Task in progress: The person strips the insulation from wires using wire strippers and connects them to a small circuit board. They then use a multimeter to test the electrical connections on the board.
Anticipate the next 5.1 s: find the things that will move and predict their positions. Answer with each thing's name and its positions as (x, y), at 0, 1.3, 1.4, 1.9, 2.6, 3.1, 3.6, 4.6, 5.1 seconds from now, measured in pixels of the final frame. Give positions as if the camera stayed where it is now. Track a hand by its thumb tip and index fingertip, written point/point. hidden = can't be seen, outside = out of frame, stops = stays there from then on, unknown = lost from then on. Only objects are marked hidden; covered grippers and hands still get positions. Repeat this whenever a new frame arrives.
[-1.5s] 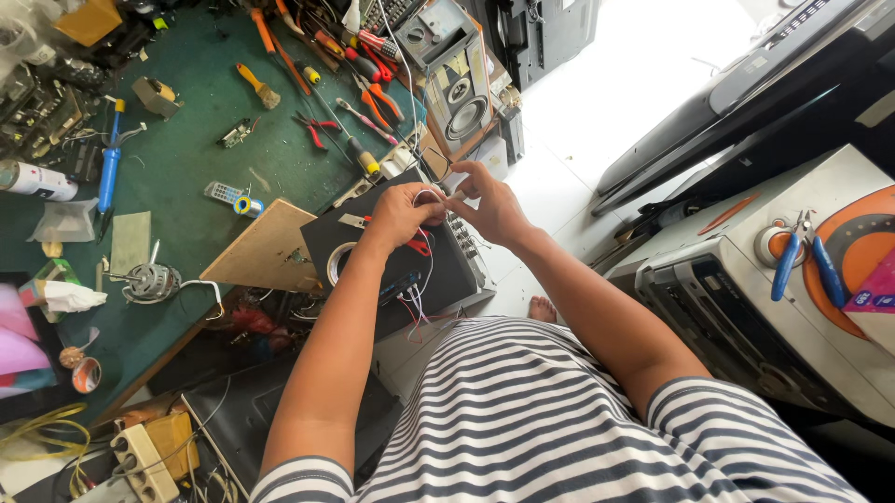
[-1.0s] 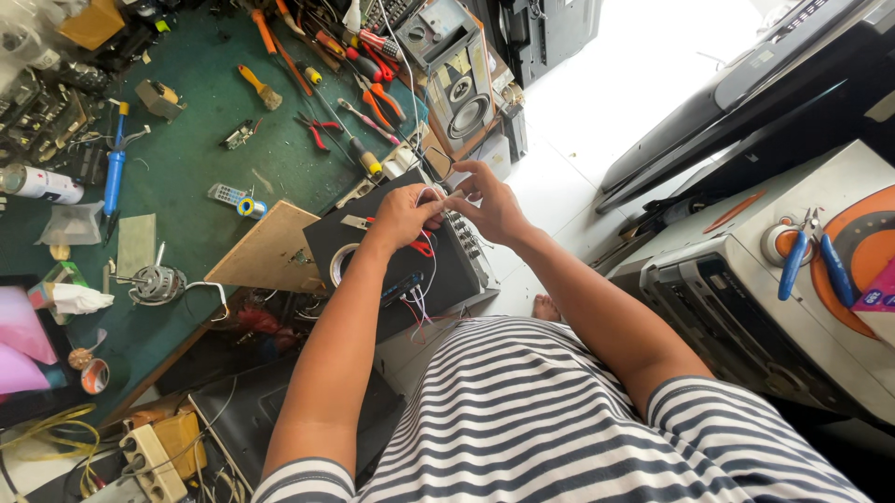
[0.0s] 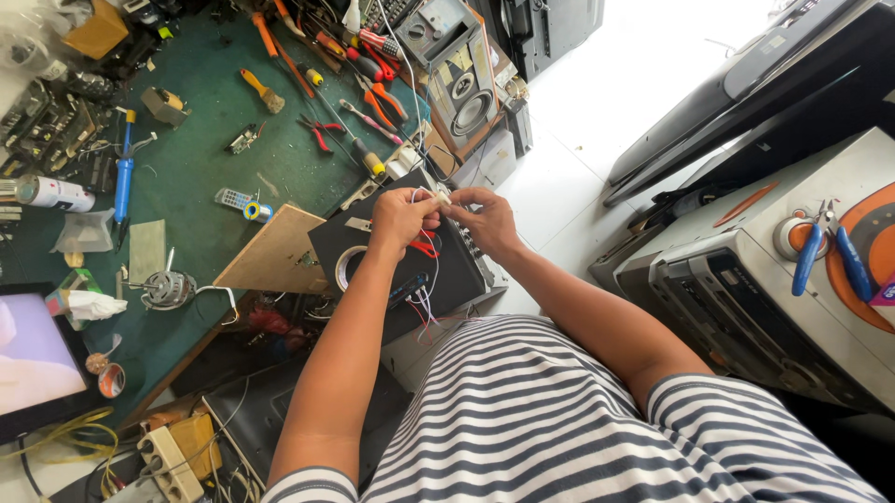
left hand: (436, 199)/(436, 202) (435, 200)/(438, 196) (437, 200)/(438, 198) (437, 204)/(436, 199) (433, 200)/(433, 199) (432, 202)/(432, 208) (436, 196)/(441, 194) (439, 199)/(439, 199) (430, 194)/(430, 184)
right hand: (440, 206)/(449, 198) (445, 199)/(465, 191) (447, 205)/(458, 198) (439, 205)/(441, 198) (442, 207)/(445, 201) (435, 221)/(442, 206) (443, 199)/(450, 197) (445, 203)/(455, 166) (441, 202)/(445, 193)

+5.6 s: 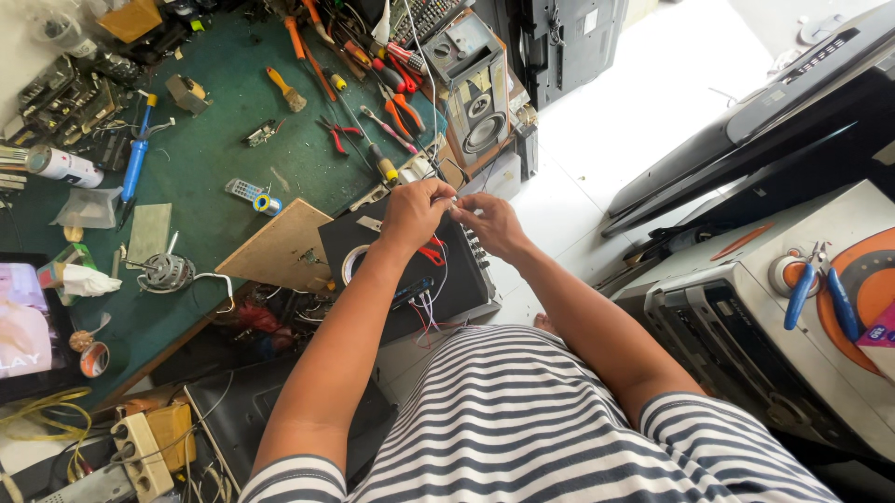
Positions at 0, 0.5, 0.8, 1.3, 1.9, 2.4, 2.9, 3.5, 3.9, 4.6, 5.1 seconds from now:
black and blue audio module: (414, 292) (414, 292) (414, 292) (414, 292) (414, 292) (414, 292) (414, 292) (414, 292) (414, 292) (414, 292) (467, 267)
thin white wire lead: (449, 201) (447, 207) (448, 204) (451, 204) (452, 208) (450, 214) (453, 215) (453, 221) (449, 222) (442, 216) (505, 250)
left hand: (449, 199)/(452, 194) (444, 204)/(441, 198) (449, 204)/(447, 199) (443, 199)/(451, 194) (454, 205)/(448, 210) (451, 213)/(447, 218) (451, 212)/(449, 220) (449, 218)/(445, 223) (445, 229)/(440, 219) (438, 217)/(428, 207) (452, 265)/(445, 250)
right hand: (450, 210)/(454, 208) (445, 226)/(452, 207) (442, 222)/(453, 206) (453, 211)/(457, 209) (453, 214)/(457, 214) (452, 219)/(455, 214) (454, 219)/(457, 219) (455, 222)/(456, 222) (459, 223)/(460, 220) (462, 226)/(470, 223) (508, 235)/(506, 241)

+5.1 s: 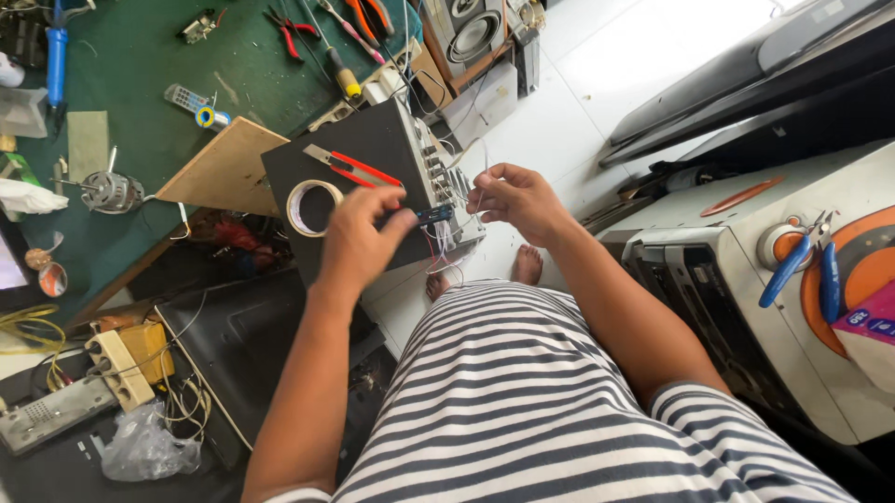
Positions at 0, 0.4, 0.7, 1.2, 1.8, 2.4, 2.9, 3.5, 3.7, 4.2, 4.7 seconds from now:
black and blue audio module: (428, 217) (403, 231) (393, 266) (395, 242) (379, 254) (363, 237) (354, 241) (342, 237) (332, 233) stops
thin white wire lead: (475, 196) (472, 208) (491, 211) (480, 208) (469, 204) (456, 208) (458, 210) (464, 207) stops
left hand: (412, 212)/(404, 194) (418, 242)/(401, 224) (401, 280)/(392, 270) (391, 255)/(392, 243) (365, 261)/(378, 244) (348, 243)/(354, 228) (359, 256)/(346, 230) (338, 246)/(335, 240) (326, 240)/(327, 236) (333, 246)/(330, 235) (337, 243)/(326, 232)
right hand: (479, 179)/(478, 184) (480, 189)/(471, 185) (488, 218)/(483, 208) (486, 207)/(487, 193) (479, 218)/(480, 222) (482, 239)/(488, 235) (489, 249)/(496, 244) (491, 231)/(495, 231) (486, 230)/(491, 229) (483, 235)/(488, 232) (487, 218)/(491, 215)

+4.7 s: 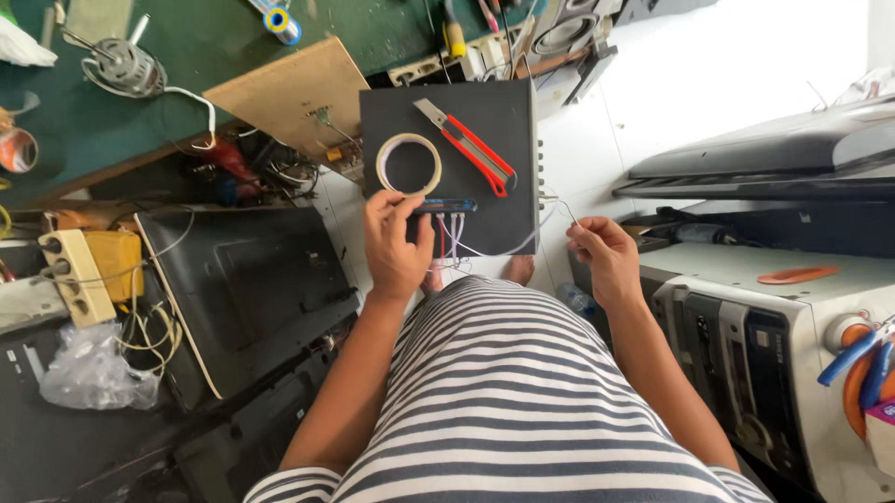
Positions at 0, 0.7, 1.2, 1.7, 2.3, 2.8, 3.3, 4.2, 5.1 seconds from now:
black and blue audio module: (443, 205) (458, 208) (458, 208) (458, 208) (458, 208) (447, 208) (479, 222) (482, 242) (452, 201)
left hand: (426, 212)/(421, 198) (428, 265)/(425, 258) (438, 273)/(432, 271) (495, 297)/(495, 293) (449, 226)/(460, 213) (429, 212)/(429, 203) (454, 234)/(454, 221) (463, 264)/(463, 248) (440, 203)/(439, 196)
right hand: (575, 228)/(578, 226) (589, 230)/(589, 226) (587, 232)/(589, 230) (581, 239)/(584, 236) (568, 245)/(573, 242) (569, 246)/(573, 242) (574, 242)/(578, 239) stops

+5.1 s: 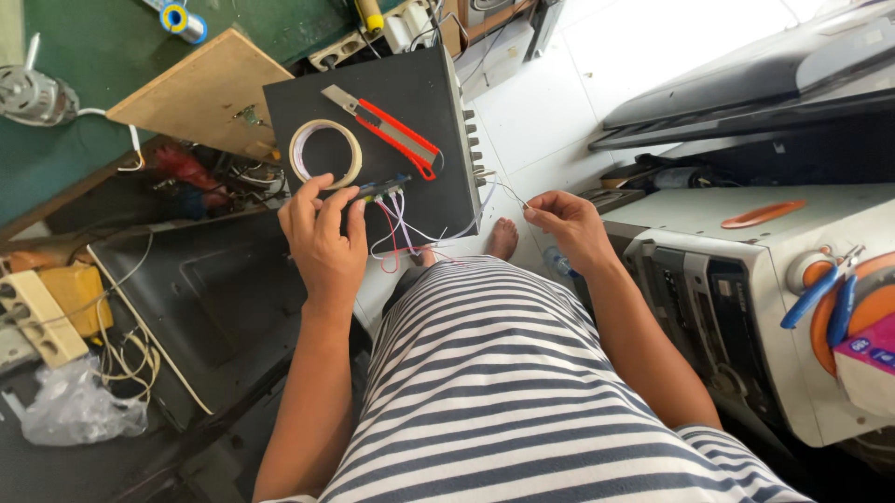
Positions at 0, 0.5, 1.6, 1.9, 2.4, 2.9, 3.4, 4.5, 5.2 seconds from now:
thin white wire lead: (494, 186) (508, 186) (502, 206) (488, 197) (448, 243) (465, 239) hidden hidden hidden
green circuit board with black faceplate: hidden hidden outside outside (533, 203) (538, 164) (549, 158) (553, 166) (548, 170)
left hand: (359, 197)/(354, 190) (363, 204)/(356, 181) outside outside (533, 188)/(536, 186) (497, 183)/(523, 149) (529, 180)/(526, 177) (529, 191)/(520, 187) (524, 197)/(515, 192)
right hand: (524, 214)/(529, 209) (527, 201)/(527, 200) (539, 213)/(541, 208) (518, 181)/(516, 170) (550, 195)/(536, 190) (554, 188)/(542, 181) (560, 185)/(552, 172) (553, 196)/(552, 180) (550, 201)/(549, 184)

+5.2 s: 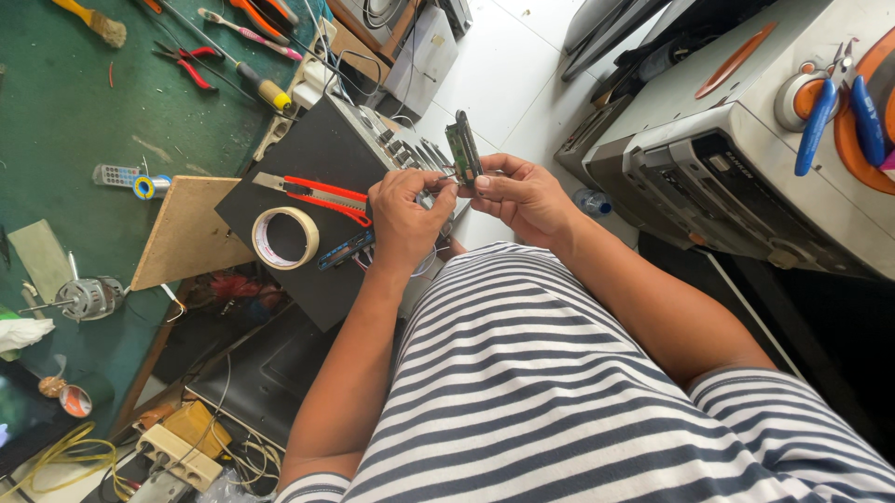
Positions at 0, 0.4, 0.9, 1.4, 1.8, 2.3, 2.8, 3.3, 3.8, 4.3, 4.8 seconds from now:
green circuit board with black faceplate: (463, 152) (463, 154) (464, 156) (461, 167) (431, 196) (426, 207) (425, 211) (425, 211) (426, 211) (428, 210) (447, 174)
right hand: (478, 180)/(472, 164) (476, 182)/(472, 165) (475, 186)/(473, 166) (470, 195)/(472, 169) (457, 207)/(462, 179) (458, 207)/(462, 200) (460, 211)/(462, 210) (460, 210)/(461, 212) (460, 209)/(462, 212) (463, 205)/(463, 207) (467, 198)/(475, 187)

